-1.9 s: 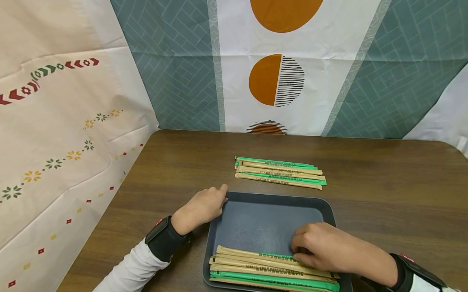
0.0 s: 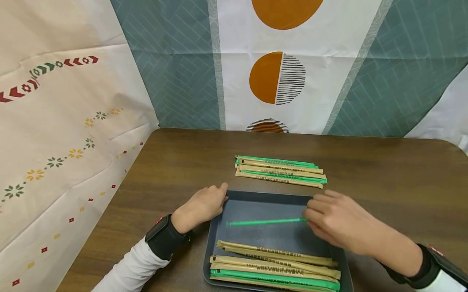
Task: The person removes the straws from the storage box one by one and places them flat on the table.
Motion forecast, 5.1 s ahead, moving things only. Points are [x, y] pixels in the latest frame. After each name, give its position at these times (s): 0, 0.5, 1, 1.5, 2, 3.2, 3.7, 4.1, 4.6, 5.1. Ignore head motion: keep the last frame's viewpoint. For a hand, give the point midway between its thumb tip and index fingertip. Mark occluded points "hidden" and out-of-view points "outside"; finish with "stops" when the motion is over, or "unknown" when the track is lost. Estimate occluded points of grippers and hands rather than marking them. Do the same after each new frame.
brown paper-wrapped straw: [276, 251] [276, 251] [276, 251] [276, 251] [276, 251] [278, 184] [284, 170] stops

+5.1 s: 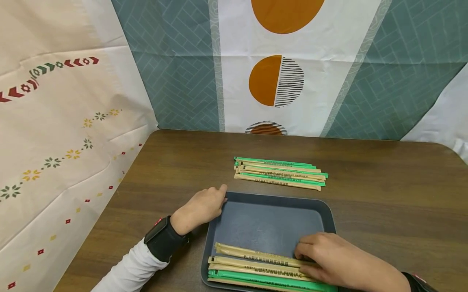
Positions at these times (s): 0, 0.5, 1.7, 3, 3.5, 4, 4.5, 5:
brown paper-wrapped straw pair: [272, 257] [274, 258] [279, 170] [283, 172] [283, 172] [283, 172] [283, 172] hidden
brown paper-wrapped straw: hidden hidden [271, 267] [271, 267] [271, 266] [272, 252] [271, 251] [282, 179]
right hand: [294, 264] [300, 262] [306, 176] [294, 250] [294, 280] [295, 274] [302, 253] [313, 190]

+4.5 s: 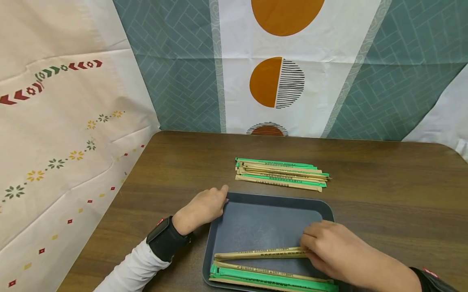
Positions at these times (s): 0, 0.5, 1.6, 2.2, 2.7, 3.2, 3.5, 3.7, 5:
brown paper-wrapped straw: [272, 251] [283, 180] [286, 188] stops
brown paper-wrapped straw: [269, 255] [269, 255] [269, 255] [269, 252] [269, 253] [271, 213] [281, 179] [282, 179] [281, 184]
right hand: [303, 253] [314, 191] [302, 195] [300, 258] [305, 257] [307, 224] [308, 191] stops

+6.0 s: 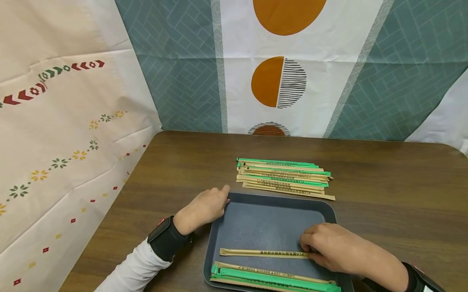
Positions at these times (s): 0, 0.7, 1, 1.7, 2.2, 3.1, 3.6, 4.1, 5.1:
brown paper-wrapped straw: [276, 254] [275, 232] [277, 199] [282, 178] stops
green wrapped straw: hidden hidden [276, 279] [276, 279] [276, 279] [276, 279] [275, 278] [275, 277] [277, 201]
right hand: [307, 258] [310, 236] [308, 207] [307, 186] [306, 186] [292, 253] [313, 281] [312, 278] [319, 207]

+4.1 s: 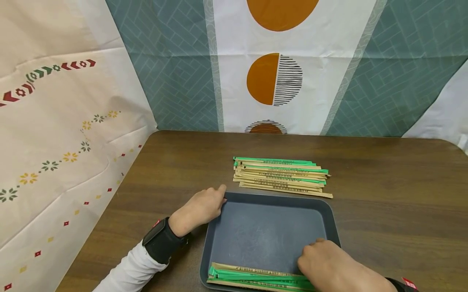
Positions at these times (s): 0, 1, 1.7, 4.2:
green wrapped straw: [273, 277] [274, 200] [284, 176] [285, 170]
right hand: [310, 278] [317, 206] [316, 177] [309, 284]

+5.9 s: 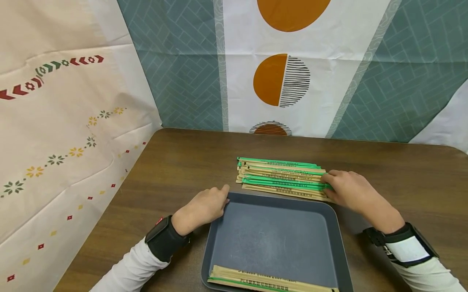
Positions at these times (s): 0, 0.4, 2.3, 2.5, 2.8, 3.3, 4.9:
brown paper-wrapped straw: [274, 279] [274, 279] hidden [269, 280] [267, 243] [293, 173] [293, 177]

